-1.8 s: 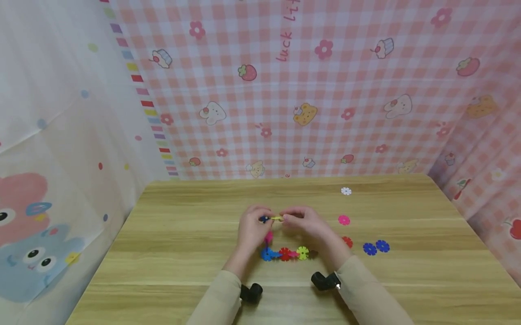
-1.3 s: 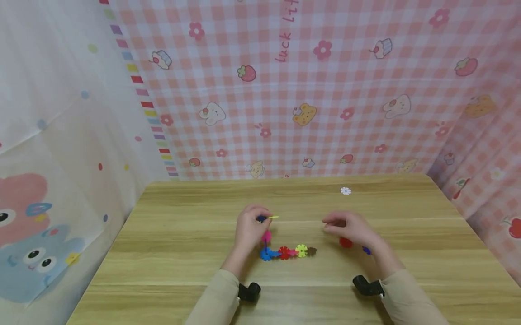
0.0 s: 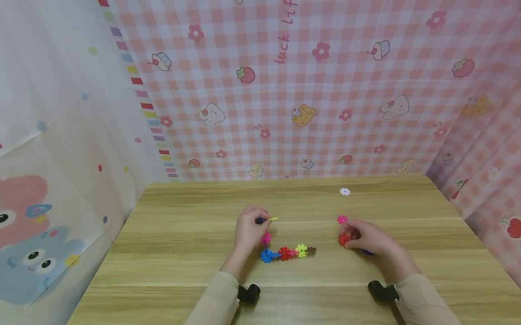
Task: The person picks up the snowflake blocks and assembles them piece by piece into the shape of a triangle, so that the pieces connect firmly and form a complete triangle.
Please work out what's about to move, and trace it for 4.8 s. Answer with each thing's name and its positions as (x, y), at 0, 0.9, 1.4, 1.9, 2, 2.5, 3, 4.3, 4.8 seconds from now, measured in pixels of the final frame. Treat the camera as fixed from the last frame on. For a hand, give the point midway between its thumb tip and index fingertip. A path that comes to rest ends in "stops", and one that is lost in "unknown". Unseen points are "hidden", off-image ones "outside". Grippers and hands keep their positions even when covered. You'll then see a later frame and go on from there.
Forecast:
red snowflake block: (344, 240) (289, 219) (283, 219) stops
left hand: (269, 217) (270, 217) (271, 217) (272, 216) (273, 216) (282, 215) stops
right hand: (336, 236) (287, 215) (281, 213) (280, 212) (282, 211) (283, 212) (296, 214) (336, 215) (336, 220)

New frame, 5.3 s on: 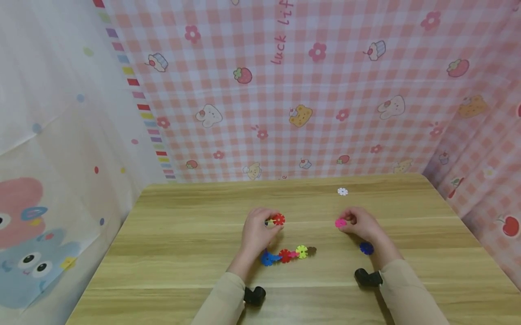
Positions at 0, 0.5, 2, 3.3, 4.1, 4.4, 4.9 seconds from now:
pink snowflake block: (340, 223) (331, 225) (292, 218) (285, 218) stops
right hand: (335, 221) (327, 221) (290, 217) (300, 209) (335, 192) (334, 194) (334, 199)

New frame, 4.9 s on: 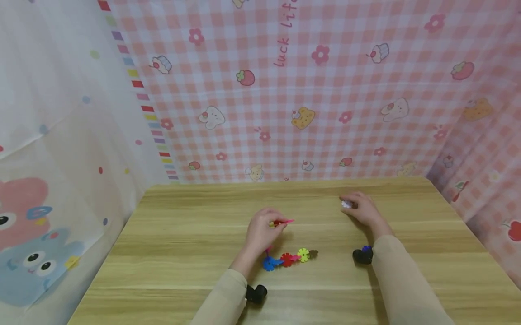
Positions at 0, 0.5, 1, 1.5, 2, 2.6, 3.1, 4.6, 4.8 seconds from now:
white snowflake block: (346, 204) (347, 208) (349, 209) (326, 215) (305, 221) (297, 222) stops
right hand: (336, 201) (337, 205) (338, 208) (320, 211) (302, 216) (294, 217) stops

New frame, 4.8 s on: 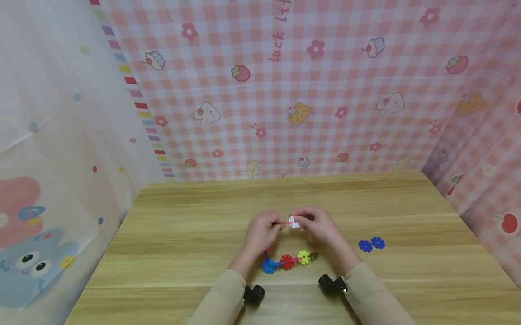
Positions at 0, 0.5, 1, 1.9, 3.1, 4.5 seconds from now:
dark blue snowflake block: (366, 246) (366, 246) (366, 246) (366, 246) (354, 234) (303, 218)
right hand: (291, 214) (293, 214) (310, 216) (361, 240) (346, 230) (301, 215)

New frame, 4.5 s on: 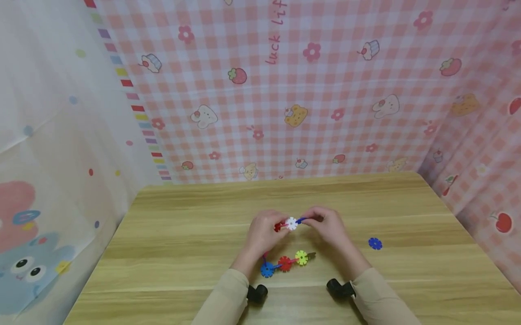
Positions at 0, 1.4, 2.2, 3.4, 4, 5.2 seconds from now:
dark blue snowflake block: (375, 244) (375, 244) hidden (375, 243) (373, 241) (312, 223)
right hand: (298, 217) (298, 218) (334, 223) (370, 240) (368, 235) (310, 217)

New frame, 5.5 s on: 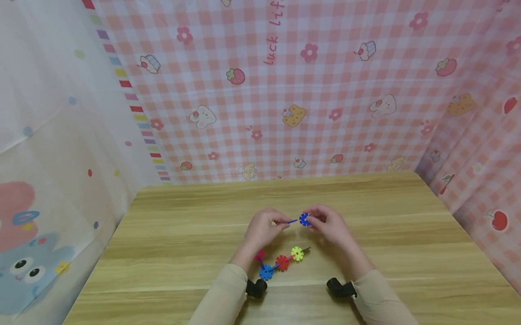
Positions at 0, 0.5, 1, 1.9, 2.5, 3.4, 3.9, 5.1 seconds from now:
multicolored snowflake block chain: (272, 268) (271, 268) (271, 267) (270, 266) (277, 251) (278, 244) stops
red snowflake block: hidden hidden hidden (262, 218) (264, 227) (268, 240) stops
dark blue snowflake block: (291, 221) (290, 222) (288, 219) (277, 214) (273, 211) (277, 217) stops
dark blue snowflake block: (305, 219) (299, 220) (297, 216) (284, 210) (280, 206) stops
left hand: (288, 220) (287, 220) (285, 217) (275, 214) (273, 210) (278, 208) stops
right hand: (303, 213) (297, 214) (298, 210) (298, 235) (292, 219) (285, 215) (286, 214) (283, 216)

